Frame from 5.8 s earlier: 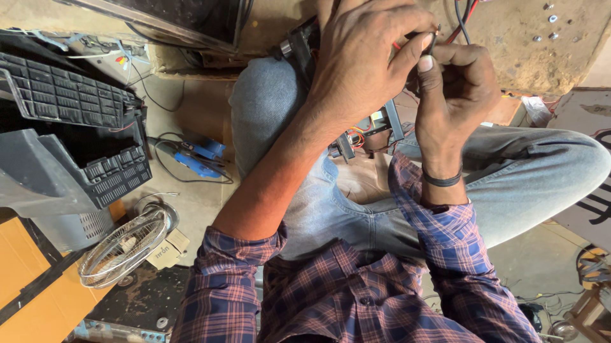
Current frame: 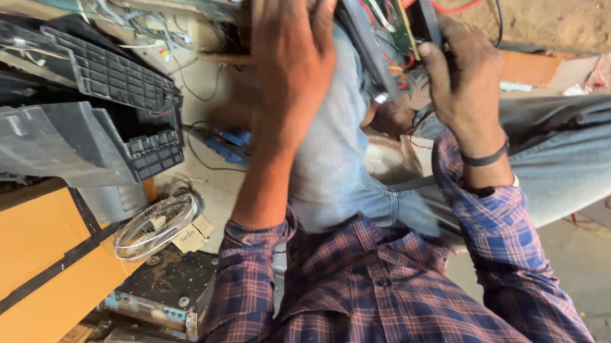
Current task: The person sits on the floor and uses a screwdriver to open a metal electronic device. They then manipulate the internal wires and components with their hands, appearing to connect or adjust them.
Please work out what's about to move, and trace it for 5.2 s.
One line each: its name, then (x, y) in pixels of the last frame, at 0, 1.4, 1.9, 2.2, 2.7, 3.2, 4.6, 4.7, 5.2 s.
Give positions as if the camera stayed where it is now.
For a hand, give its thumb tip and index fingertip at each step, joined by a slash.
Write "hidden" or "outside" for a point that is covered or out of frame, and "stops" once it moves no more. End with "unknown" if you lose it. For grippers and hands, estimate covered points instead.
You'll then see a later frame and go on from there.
black open-frame electronic device with wires: (391, 33) (440, 4) outside outside (418, 14) (413, 24) (422, 21) (426, 12) (419, 19)
small black toggle switch: hidden hidden hidden (410, 4) (392, 21) (387, 37) (394, 33) (398, 27) (398, 27)
left hand: outside (417, 77)/(374, 25) (435, 21)/outside (371, 40)/(365, 9) (353, 58)/(348, 32) (349, 34)/(359, 70) (356, 24)/(348, 44) (356, 20)/(350, 43) (369, 54)/(354, 24)
right hand: (427, 48)/(440, 15) (455, 65)/(504, 22) (455, 46)/outside (379, 78)/(441, 0) (365, 92)/(414, 26) (365, 97)/(413, 40) (365, 97)/(419, 42) (368, 94)/(424, 32) (427, 51)/(449, 11)

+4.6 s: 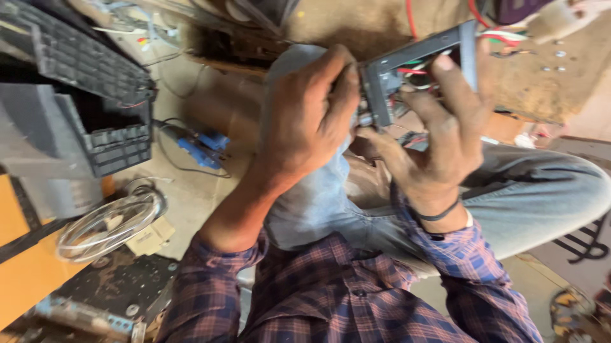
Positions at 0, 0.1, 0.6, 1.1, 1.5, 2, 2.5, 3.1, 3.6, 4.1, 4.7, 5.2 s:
black open-frame electronic device with wires: (415, 76) (420, 70) (413, 75) (412, 61) (410, 64) (411, 60) (409, 57) (405, 59) (414, 58) (418, 54) (411, 55) (404, 53)
small black toggle switch: (390, 81) (394, 77) (394, 78) (398, 61) (393, 63) (396, 61) (395, 58) (383, 60) (384, 61) (390, 59) (385, 63) (386, 55)
left hand: (358, 69)/(348, 85) (358, 66)/(350, 84) (365, 96)/(356, 68) (365, 72)/(356, 58) (362, 75)/(350, 57) (364, 71)/(350, 50) (364, 57)/(348, 55) (348, 57)/(339, 59) (354, 55)/(339, 64) (355, 56)/(342, 70) (353, 50)/(335, 70) (390, 120)/(358, 29)
right hand: (356, 132)/(410, 93) (360, 131)/(416, 86) (416, 102)/(440, 73) (425, 95)/(448, 76) (414, 96)/(443, 78) (418, 92)/(442, 76) (424, 92)/(447, 72) (405, 84)/(436, 45) (411, 68)/(496, 33) (415, 64)/(497, 29) (410, 63)/(470, 32) (406, 92)/(432, 56)

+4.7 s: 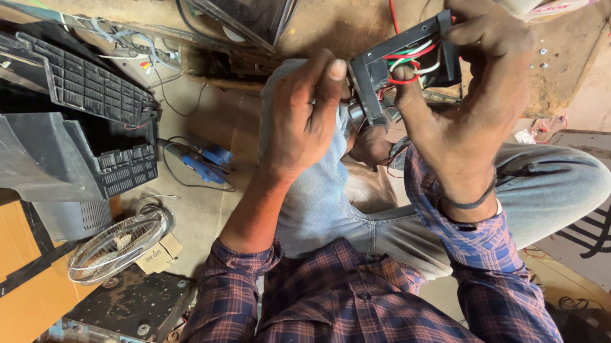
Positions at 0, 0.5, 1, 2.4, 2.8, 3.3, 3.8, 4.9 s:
black open-frame electronic device with wires: (401, 65) (395, 63) (391, 68) (387, 70) (385, 55) (392, 48) (407, 62) (410, 61)
small black toggle switch: (377, 73) (378, 66) (378, 71) hidden hidden hidden (417, 45) (420, 39)
left hand: (346, 63)/(330, 82) (386, 126)/(350, 44) (379, 107)/(338, 23) (381, 101)/(349, 38) (384, 76)/(347, 16) (371, 69)/(342, 9) (375, 58)/(365, 34) (362, 61)/(348, 36)
right hand: (401, 72)/(454, 41) (399, 99)/(421, 64) (412, 86)/(424, 75) (419, 92)/(424, 78) (427, 84)/(433, 65) (428, 59)/(436, 38) (434, 64)/(440, 46) (439, 65)/(451, 49)

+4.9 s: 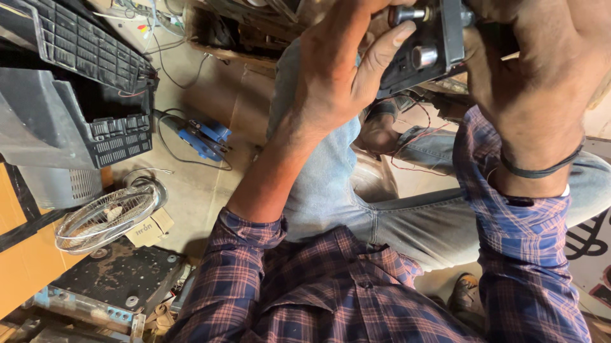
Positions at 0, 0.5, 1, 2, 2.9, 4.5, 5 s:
black open-frame electronic device with wires: (449, 40) (430, 45) (424, 44) (432, 38) (424, 33) (487, 22) (481, 23)
small black toggle switch: (464, 15) (443, 31) (436, 34) (448, 28) (438, 22) hidden hidden
left hand: (396, 35)/(383, 5) (381, 39)/(366, 27) (375, 19)/(367, 19) (402, 32)/outside (376, 1)/(375, 11) unknown
right hand: (478, 49)/(495, 31) (468, 58)/(488, 41) (464, 59)/(483, 44) (463, 57)/(484, 43) (449, 57)/(475, 37) (525, 41)/(546, 33) (524, 50)/(541, 45)

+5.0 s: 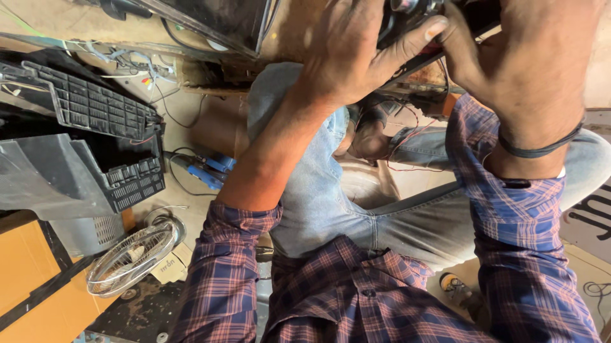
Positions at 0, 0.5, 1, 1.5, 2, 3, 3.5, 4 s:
black open-frame electronic device with wires: (430, 24) (426, 33) (423, 30) (425, 28) (386, 60) (367, 104) stops
small black toggle switch: hidden hidden hidden hidden hidden (440, 53) (417, 56) (411, 69)
left hand: (438, 32)/outside (427, 11)/outside (420, 2)/outside (422, 21)/outside (403, 76)/(340, 25) (398, 50)/(412, 9) unknown
right hand: (472, 41)/(484, 35) (475, 49)/(487, 42) (494, 20)/(508, 18) outside (479, 16)/(497, 8) (462, 64)/(443, 58) (444, 61)/(427, 53) (411, 85)/(431, 65)

